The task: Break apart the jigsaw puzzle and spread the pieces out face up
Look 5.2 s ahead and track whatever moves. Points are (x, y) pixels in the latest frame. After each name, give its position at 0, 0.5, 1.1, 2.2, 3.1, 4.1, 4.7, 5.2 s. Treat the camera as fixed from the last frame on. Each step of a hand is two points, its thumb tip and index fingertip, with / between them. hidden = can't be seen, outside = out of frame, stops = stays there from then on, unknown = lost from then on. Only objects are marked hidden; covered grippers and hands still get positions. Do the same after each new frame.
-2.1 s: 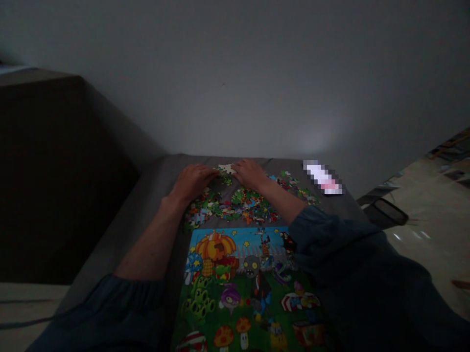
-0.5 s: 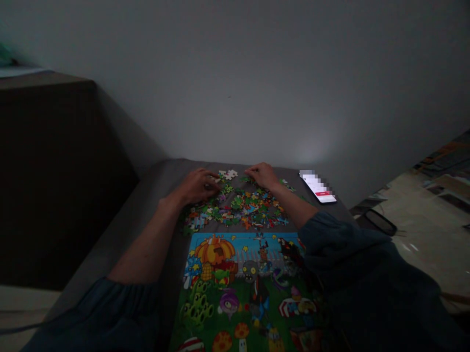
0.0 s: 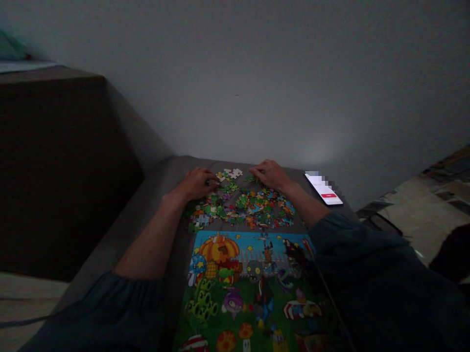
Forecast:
pile of loose jigsaw pieces: (239, 204) (239, 204) (239, 205) (238, 204) (239, 203) (243, 198) (249, 199) (247, 201)
left hand: (216, 185)/(218, 182) (217, 182)/(214, 177) (224, 184)/(227, 181) (201, 171)/(206, 165) (197, 171)/(203, 167) (200, 166)/(199, 165) (218, 216)/(215, 198) (194, 186)/(197, 174)
right hand: (251, 170)/(250, 173) (234, 173)/(237, 168) (236, 179)/(232, 178) (239, 173)/(237, 174) (268, 181)/(263, 182) (310, 207)/(306, 200) (303, 214)/(294, 202) (304, 207)/(300, 205)

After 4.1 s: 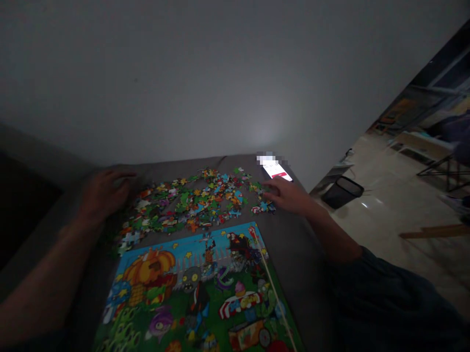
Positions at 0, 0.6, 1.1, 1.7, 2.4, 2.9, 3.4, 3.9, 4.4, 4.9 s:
pile of loose jigsaw pieces: (192, 201) (195, 202) (192, 206) (195, 203) (186, 201) (189, 198) (191, 197) (189, 196) (183, 198) (196, 201)
left hand: (129, 179)/(134, 176) (160, 231)/(161, 210) (109, 208)/(121, 191) (176, 224)/(182, 207) (222, 198)/(210, 180) (214, 205)/(213, 189) (215, 202)/(215, 187) (233, 188)/(230, 175) (232, 191)/(229, 179) (190, 188)/(185, 177)
right hand: (262, 194)/(259, 187) (252, 203)/(244, 193) (250, 197)/(248, 195) (235, 203)/(230, 190) (240, 199)/(238, 183) (232, 208)/(229, 192) (236, 207)/(230, 191) (244, 196)/(238, 181) (243, 198)/(238, 185) (243, 200)/(238, 187)

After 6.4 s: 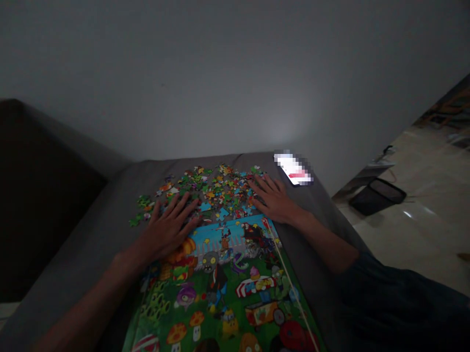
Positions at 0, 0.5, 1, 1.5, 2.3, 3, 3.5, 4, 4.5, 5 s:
pile of loose jigsaw pieces: (207, 192) (211, 194) (214, 191) (214, 191) (215, 192) (219, 192) (218, 191) (216, 193) stops
left hand: (196, 219)/(198, 201) (219, 198)/(217, 184) (194, 183)/(199, 175) (218, 185)/(212, 180) (208, 184)/(207, 174) (205, 186)/(203, 176) (206, 183)/(204, 175) (210, 184)/(208, 178) (209, 182)/(206, 177) (213, 179)/(212, 173)
right hand: (252, 199)/(248, 182) (270, 188)/(259, 179) (274, 188)/(262, 182) (271, 192)/(261, 187) (273, 192)/(262, 186) (274, 193)/(265, 189) (271, 192)/(264, 192) (273, 188)/(265, 187) (276, 188)/(267, 188) (267, 185)/(260, 185)

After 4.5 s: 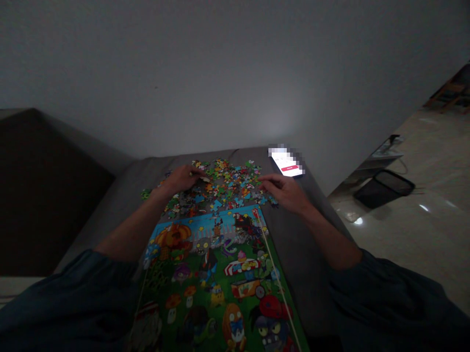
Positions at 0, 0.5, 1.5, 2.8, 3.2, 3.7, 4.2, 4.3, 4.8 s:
pile of loose jigsaw pieces: (213, 187) (208, 188) (196, 191) stops
left hand: (204, 177)/(202, 172) (205, 174)/(204, 169) (253, 271)/(243, 260) (183, 196)/(185, 202) (195, 222)/(199, 220) (197, 220)/(203, 219) stops
right hand: (262, 182)/(255, 182) (255, 179)/(249, 179) (202, 175)/(206, 168) (250, 199)/(248, 196) (251, 214)/(252, 215) (277, 193)/(275, 188) (266, 199)/(262, 193) (267, 197)/(264, 190) (271, 198)/(270, 191)

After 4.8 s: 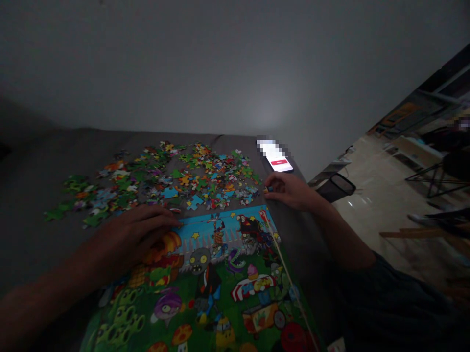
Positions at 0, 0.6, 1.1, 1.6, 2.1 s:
right hand: (263, 195)/(262, 188) (251, 192)/(249, 186) (239, 184)/(234, 180) (222, 204)/(219, 194) (230, 194)/(223, 187)

